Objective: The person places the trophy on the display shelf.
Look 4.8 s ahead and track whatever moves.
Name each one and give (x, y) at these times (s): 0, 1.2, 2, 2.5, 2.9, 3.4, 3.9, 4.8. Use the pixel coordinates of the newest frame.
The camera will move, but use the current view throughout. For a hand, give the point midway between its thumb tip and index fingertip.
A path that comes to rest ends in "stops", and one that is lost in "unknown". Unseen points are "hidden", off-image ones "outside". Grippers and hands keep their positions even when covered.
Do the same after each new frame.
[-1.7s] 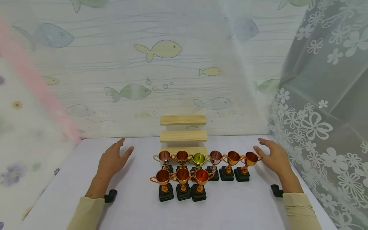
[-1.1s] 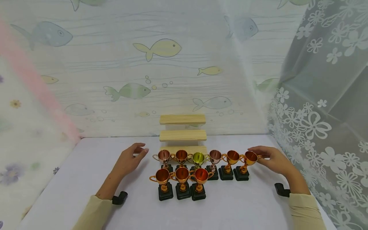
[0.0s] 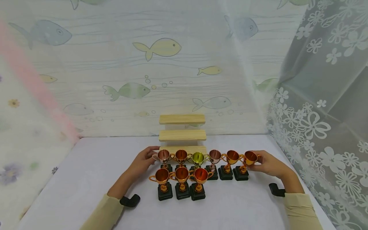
copper trophy with black base: (246, 165) (253, 150) (237, 120) (220, 107) (206, 104) (186, 105) (173, 108) (166, 107)
right hand: (243, 164) (249, 150) (234, 122) (218, 109) (203, 105) (184, 106) (171, 109) (164, 109)

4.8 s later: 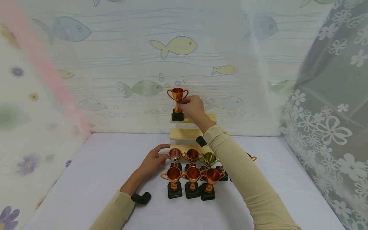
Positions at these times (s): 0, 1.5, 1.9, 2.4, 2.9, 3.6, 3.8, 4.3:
right hand: (176, 105) (232, 128) (243, 141) (246, 161) (239, 165) stops

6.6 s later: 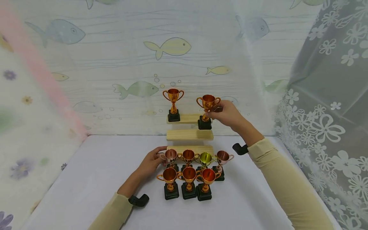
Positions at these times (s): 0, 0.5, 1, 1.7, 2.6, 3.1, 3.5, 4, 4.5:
copper trophy with black base: (206, 111) (194, 107) (192, 105) stops
right hand: (204, 112) (192, 108) (190, 105) (190, 106) (212, 122) (225, 137) (223, 157) (218, 168) (218, 166)

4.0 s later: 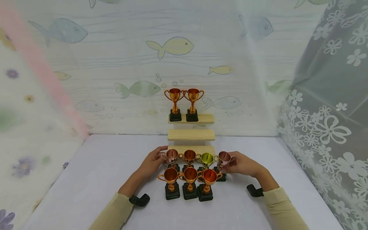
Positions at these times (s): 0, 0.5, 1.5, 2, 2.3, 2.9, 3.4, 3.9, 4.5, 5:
rose-pink trophy with black base: (222, 166) (223, 165) (226, 151) (226, 130) (223, 119) (213, 106) (210, 106) stops
right hand: (219, 168) (220, 167) (224, 153) (223, 133) (220, 121) (210, 109) (207, 107) (207, 106) (210, 109) (217, 123)

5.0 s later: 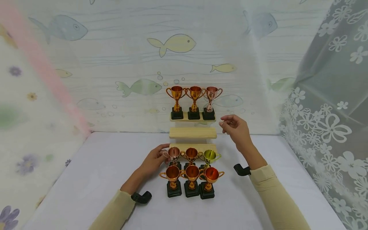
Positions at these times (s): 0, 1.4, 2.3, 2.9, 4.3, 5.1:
yellow-gold trophy with black base: (209, 161) (209, 161) (209, 161) (209, 161) (210, 149) (193, 124)
right hand: (218, 121) (211, 156) (211, 161) (207, 163) (209, 151) (191, 126)

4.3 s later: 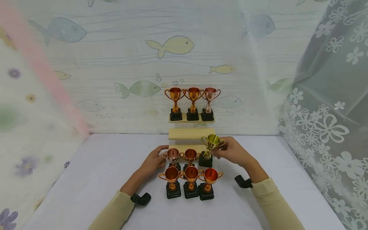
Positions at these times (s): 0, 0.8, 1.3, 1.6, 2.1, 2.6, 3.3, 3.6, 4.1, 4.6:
yellow-gold trophy with black base: (209, 150) (192, 125) (183, 123) (180, 122) (177, 122) stops
right hand: (208, 152) (190, 127) (181, 124) (179, 121) (175, 121) (178, 122) (191, 133) (194, 140) (196, 149) (192, 164)

